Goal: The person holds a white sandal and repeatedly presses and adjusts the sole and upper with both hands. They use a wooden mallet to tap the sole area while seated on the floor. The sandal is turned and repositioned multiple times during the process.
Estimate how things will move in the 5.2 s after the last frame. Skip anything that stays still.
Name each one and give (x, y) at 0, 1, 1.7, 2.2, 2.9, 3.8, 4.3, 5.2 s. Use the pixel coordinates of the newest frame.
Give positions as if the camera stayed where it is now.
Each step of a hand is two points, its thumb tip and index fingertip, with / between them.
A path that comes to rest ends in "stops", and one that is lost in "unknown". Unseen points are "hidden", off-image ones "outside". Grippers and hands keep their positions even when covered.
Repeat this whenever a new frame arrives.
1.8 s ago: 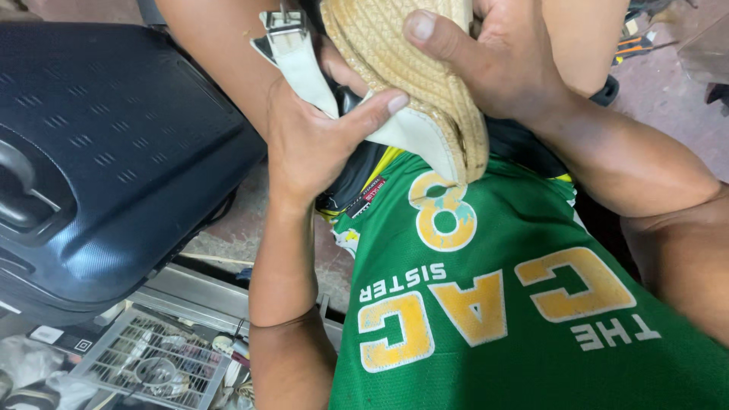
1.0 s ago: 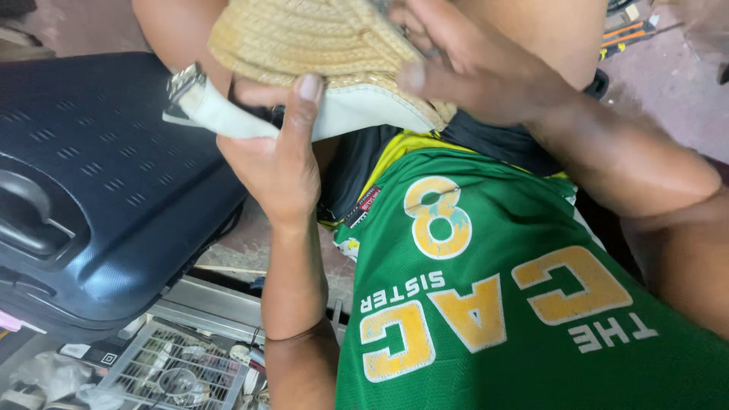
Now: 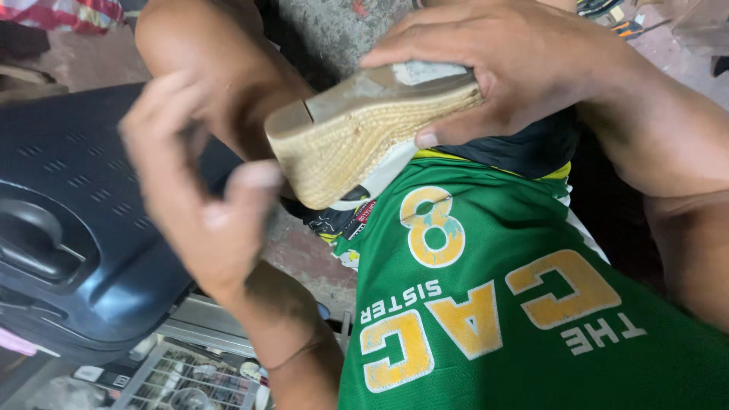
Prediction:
white wedge sandal with woven sole: (364, 128) (395, 88) (388, 83) (386, 98) (387, 89) (384, 98) (383, 93) (360, 41)
left hand: (283, 163)/(209, 103) (404, 111)/(371, 40) (394, 99)/(358, 2) (389, 90)/(365, 22) (380, 70)/(375, 19) (373, 72)/(381, 32) (343, 67)/(368, 43) (323, 58)/outside
right hand: (432, 141)/(372, 58) (436, 101)/(394, 28) (427, 94)/(377, 21) (422, 85)/(382, 20) (418, 81)/(378, 33) (407, 61)/(375, 17) (433, 60)/outside (376, 93)/outside

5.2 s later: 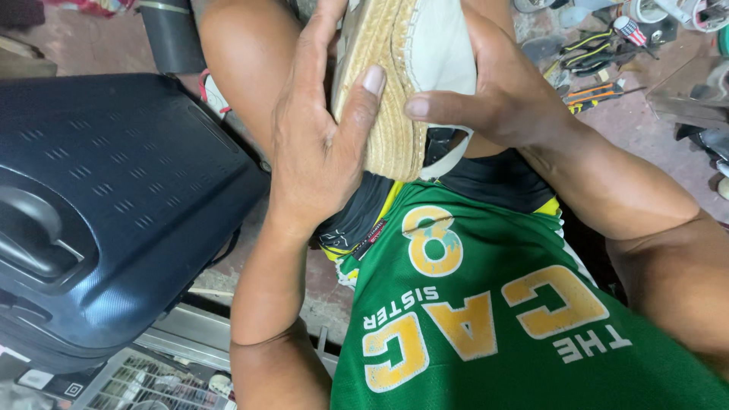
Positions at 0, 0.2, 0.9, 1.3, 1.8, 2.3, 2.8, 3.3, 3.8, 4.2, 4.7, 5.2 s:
white wedge sandal with woven sole: (404, 68) (407, 66) (382, 34) (382, 25) (386, 23) (385, 16) (383, 3) (334, 44) (297, 106) (324, 86) (352, 28) (355, 23)
left hand: (371, 79)/(332, 5) (372, 79)/(327, 6) (344, 48)/outside (370, 64)/outside (386, 55)/outside (363, 51)/outside (365, 48)/outside (302, 35)/outside (182, 51)/(226, 14) (219, 2)/outside (319, 149)/(320, 119) (363, 139)/(323, 92)
right hand: (417, 113)/(396, 18) (415, 112)/(388, 38) (416, 107)/(401, 23) (420, 57)/(408, 49) (411, 60)/(413, 35) (423, 53)/(412, 21) (416, 82)/(406, 4) (393, 137)/(404, 50) (370, 163)/(372, 64) (370, 120)/(348, 68) (379, 90)/(379, 11) (387, 94)/outside

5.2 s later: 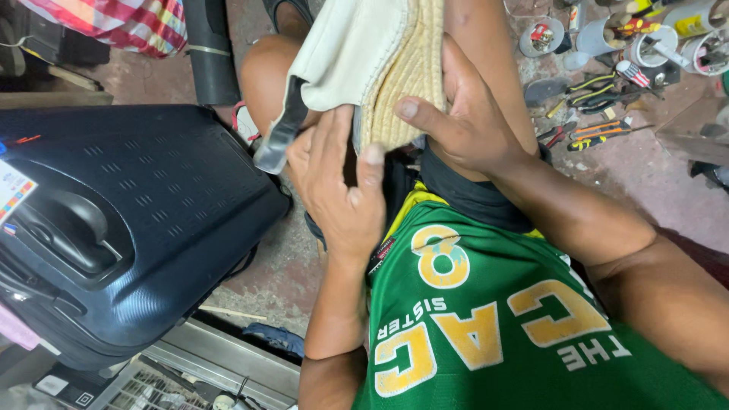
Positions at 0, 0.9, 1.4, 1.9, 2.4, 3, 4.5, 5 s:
white wedge sandal with woven sole: (378, 51) (362, 69) (370, 69) (362, 81) (362, 71) (353, 61) (350, 51) (346, 55)
left hand: (380, 147)/(347, 107) (400, 156)/(346, 113) (379, 162)/(344, 113) (360, 127)/(369, 131) (374, 107)/(372, 86) (357, 90)/(361, 78) (367, 92)/(363, 77) (359, 97)/(372, 92)
right hand: (403, 110)/(410, 31) (409, 84)/(371, 84) (391, 123)/(370, 75) (392, 107)/(365, 68) (389, 91)/(383, 44) (377, 85)/(375, 47) (381, 78)/(373, 30) (372, 68)/(370, 25)

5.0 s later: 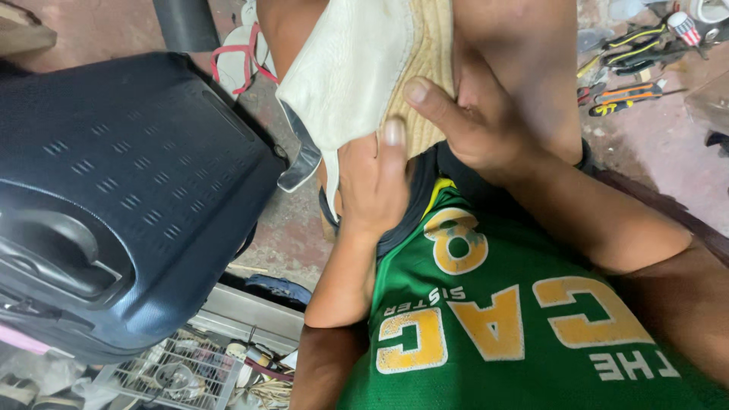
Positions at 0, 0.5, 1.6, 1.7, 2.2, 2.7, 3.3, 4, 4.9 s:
white wedge sandal with woven sole: (376, 66) (373, 64) (385, 63) (389, 69) (387, 68) (386, 66) (371, 56) (371, 84) (372, 85)
left hand: (391, 123)/(404, 107) (394, 124)/(392, 113) (473, 148)/(433, 90) (474, 151)/(422, 92) (480, 166)/(428, 90) (441, 173)/(421, 111) (426, 189)/(423, 130) (402, 188)/(366, 103) (376, 160)/(354, 105)
right hand: (413, 93)/(409, 24) (407, 84)/(398, 19) (440, 77)/(389, 40) (440, 96)/(390, 38) (420, 142)/(390, 31) (431, 86)/(395, 35) (418, 88)/(383, 47) (426, 67)/(376, 59) (400, 101)/(384, 44)

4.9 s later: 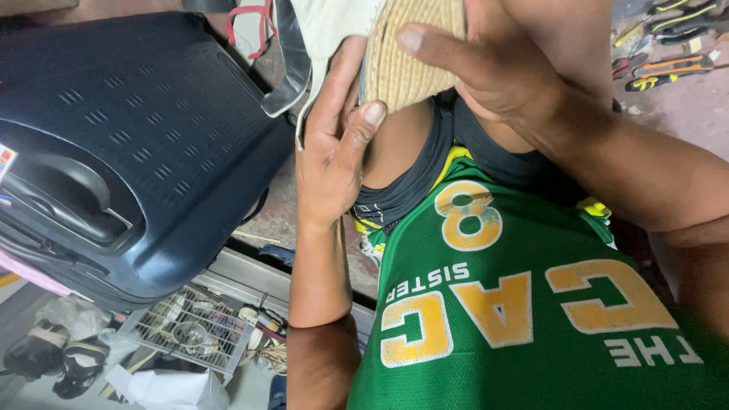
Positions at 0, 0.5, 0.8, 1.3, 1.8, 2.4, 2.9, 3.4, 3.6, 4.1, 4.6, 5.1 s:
white wedge sandal with woven sole: (376, 25) (382, 21) (379, 21) (434, 32) (474, 128) (462, 140) (464, 133) (471, 116) (467, 115) (471, 106) (444, 75) (450, 36)
left hand: (380, 111)/(358, 52) (377, 99)/(363, 45) (379, 92)/(366, 37) (440, 127)/(427, 44) (443, 163)/(400, 84) (390, 119)/(391, 82) (365, 94)/(356, 95) (427, 143)/(411, 124) (426, 136)/(401, 138) (444, 131)/(401, 124) (431, 121)/(402, 117) (381, 73)/(362, 84)
right hand: (404, 39)/outside (421, 38)/outside (417, 35)/outside outside/(415, 13) (587, 159)/(568, 49) (452, 108)/(459, 50) (459, 83)/(448, 59) (451, 73)/(440, 63) (429, 103)/(431, 64) (444, 68)/(419, 56) (518, 60)/(486, 14) (513, 161)/outside

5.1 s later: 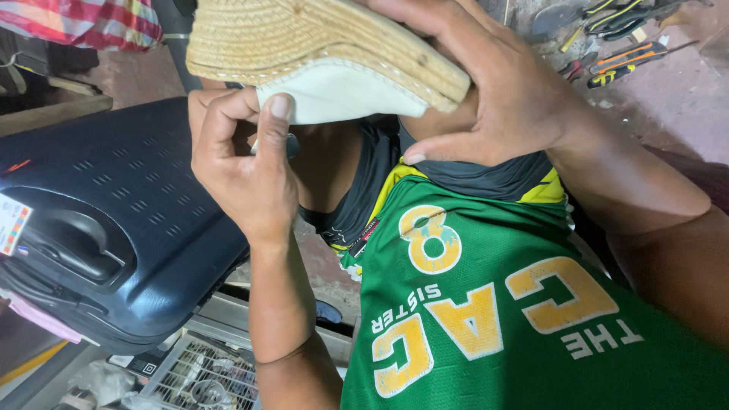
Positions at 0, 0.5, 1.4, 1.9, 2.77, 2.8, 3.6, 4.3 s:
white wedge sandal with woven sole: (325, 59) (351, 81) (362, 82) (369, 69) (376, 63) (376, 62) (372, 57) (357, 68)
left hand: (286, 97)/(275, 109) (312, 117)/(318, 125) (374, 112)/(342, 43) (380, 88)/(351, 19) (395, 75)/(367, 30) (395, 76)/(366, 30) (386, 94)/(352, 35) (389, 84)/(333, 32)
right hand: (414, 150)/(396, 10) (399, 131)/(414, 11) (373, 115)/(358, 40) (385, 91)/(372, 31) (392, 75)/(387, 25) (393, 76)/(386, 25) (390, 76)/(374, 7) (383, 68)/(358, 14)

